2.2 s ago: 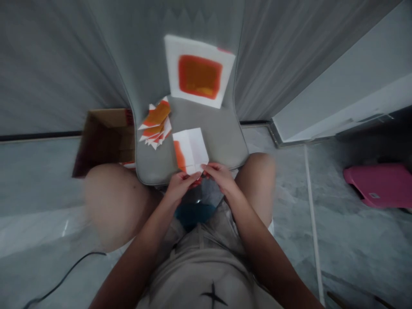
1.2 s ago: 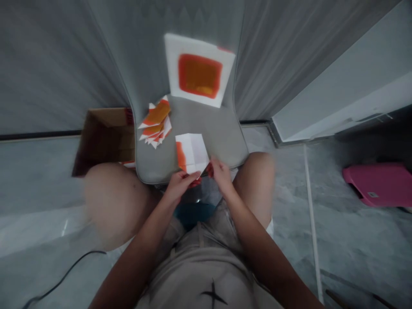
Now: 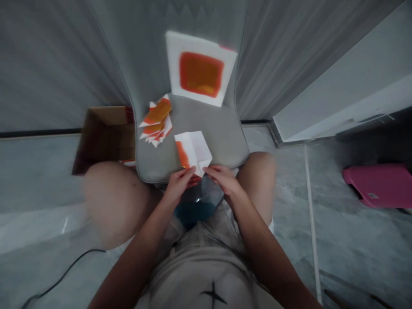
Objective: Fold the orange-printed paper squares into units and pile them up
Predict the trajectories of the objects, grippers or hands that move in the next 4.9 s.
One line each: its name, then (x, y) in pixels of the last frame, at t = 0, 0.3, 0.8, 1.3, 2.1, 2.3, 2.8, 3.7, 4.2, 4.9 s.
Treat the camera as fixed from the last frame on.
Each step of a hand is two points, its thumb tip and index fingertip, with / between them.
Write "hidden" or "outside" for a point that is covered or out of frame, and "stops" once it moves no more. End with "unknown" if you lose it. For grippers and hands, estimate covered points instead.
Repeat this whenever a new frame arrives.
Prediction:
white and orange folded paper: (193, 152) (192, 151) (191, 150) (194, 151) (194, 152) (201, 148) (197, 145) stops
left hand: (196, 167)/(196, 173) (197, 167)/(197, 172) (198, 165)/(197, 172) (199, 166)/(198, 173) (190, 163)/(194, 168) (178, 163)/(190, 166) (199, 150)/(202, 140) (200, 147)/(199, 135) (198, 147)/(200, 134) (191, 138)/(196, 135)
right hand: (202, 167)/(205, 172) (201, 169)/(203, 173) (199, 170)/(203, 177) (201, 172)/(203, 177) (204, 173)/(206, 179) (206, 168)/(208, 175) (199, 165)/(203, 173) (199, 129)/(201, 123) (200, 129)/(202, 127) (198, 127)/(192, 132)

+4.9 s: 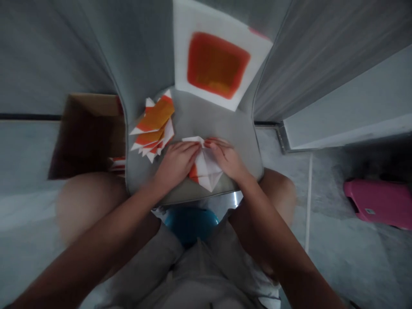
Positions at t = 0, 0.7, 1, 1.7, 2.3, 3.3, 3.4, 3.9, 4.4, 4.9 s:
left hand: (198, 153)/(204, 147) (194, 151)/(202, 139) stops
right hand: (210, 144)/(199, 145) (209, 152)/(202, 149) (210, 153)/(201, 153) (203, 143)/(209, 141) (203, 141)/(209, 141) (204, 142)/(209, 140) (204, 142)/(209, 140) (204, 139)/(210, 141) (205, 141)/(212, 130) (212, 149)/(226, 111)

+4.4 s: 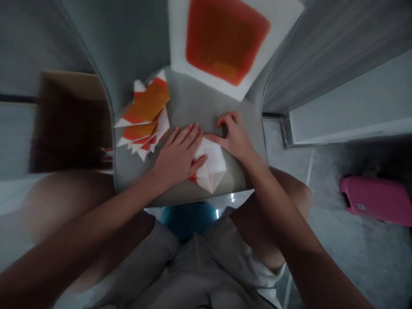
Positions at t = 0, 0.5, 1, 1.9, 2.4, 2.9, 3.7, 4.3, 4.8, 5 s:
white and orange folded paper: (207, 163) (206, 164) (206, 162) (199, 160) (200, 164) (201, 168) (189, 167) (185, 155) (184, 151) (182, 151)
left hand: (204, 155)/(206, 132) (204, 155)/(206, 132) (204, 156)/(206, 130) (188, 145)/(182, 135) (189, 140)/(183, 135) (189, 143)/(188, 142) (185, 150)/(187, 143) (216, 188)/(216, 164) (210, 175)/(209, 155) (210, 177)/(208, 157)
right hand: (205, 136)/(214, 124) (213, 146)/(232, 101) (217, 130)/(228, 104) (201, 136)/(202, 135) (205, 140)/(204, 141) (204, 139)/(205, 135) (194, 140)/(193, 143) (217, 148)/(212, 145) (216, 146)/(210, 142) (214, 144)/(211, 142)

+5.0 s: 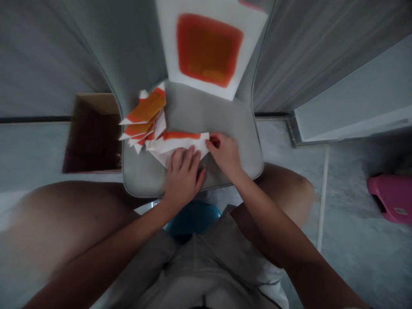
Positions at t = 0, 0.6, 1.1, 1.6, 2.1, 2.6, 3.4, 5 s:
white and orange folded paper: (178, 147) (191, 150) (191, 150) (190, 150) (194, 148) (192, 149) (198, 155) (195, 160)
left hand: (204, 169)/(202, 152) (210, 171)/(211, 154) (210, 171)/(215, 154) (211, 170)/(210, 150) (211, 168)/(213, 147) (212, 168)/(212, 145) (206, 142)/(212, 130) (199, 141)/(205, 142)
right hand: (207, 140)/(205, 139) (217, 143)/(215, 142) (216, 139)/(215, 140) (214, 146)/(207, 142) (218, 144)/(222, 129) (219, 149)/(211, 144) (219, 150)/(210, 144) (210, 144)/(201, 143)

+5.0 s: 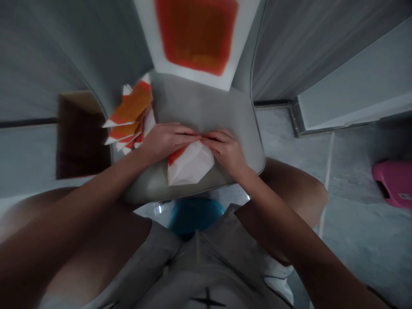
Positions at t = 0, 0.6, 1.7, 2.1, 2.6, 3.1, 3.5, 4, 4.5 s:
white and orange folded paper: (191, 161) (196, 164) (212, 159) (211, 159) (211, 162) (211, 160) (212, 158) (210, 154) (203, 154)
left hand: (193, 141)/(200, 140) (203, 142)/(193, 146) (208, 140)/(202, 148) (209, 139)/(201, 148) (209, 140)/(202, 149) (210, 141)/(203, 149) (209, 134)/(198, 148) (204, 127)/(196, 144) (201, 125)/(198, 132)
right hand: (206, 142)/(196, 142) (208, 140)/(198, 140) (211, 130)/(207, 129) (212, 127)/(208, 131) (209, 124)/(210, 133) (208, 127)/(208, 133) (208, 126)/(211, 134) (202, 115)/(208, 130) (196, 113)/(204, 128)

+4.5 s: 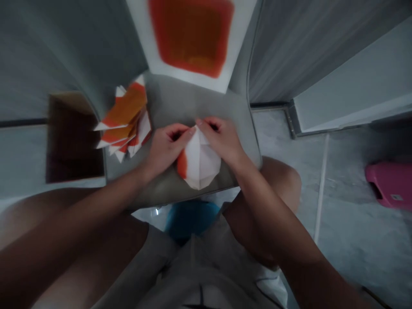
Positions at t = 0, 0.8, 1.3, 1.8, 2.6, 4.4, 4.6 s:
white and orange folded paper: (199, 158) (198, 158) (195, 158) (196, 154) (203, 158) (195, 116) (195, 129)
left hand: (197, 129)/(194, 136) (192, 137)/(184, 150) (188, 139)/(181, 150) (187, 137)/(180, 147) (189, 143)/(184, 151) (167, 102)/(172, 118) unknown
right hand: (192, 117)/(200, 131) (191, 118)/(204, 136) (185, 126)/(199, 141) (187, 129)/(194, 138) (195, 135)/(200, 141) (240, 88)/(225, 107) (260, 88)/(238, 104)

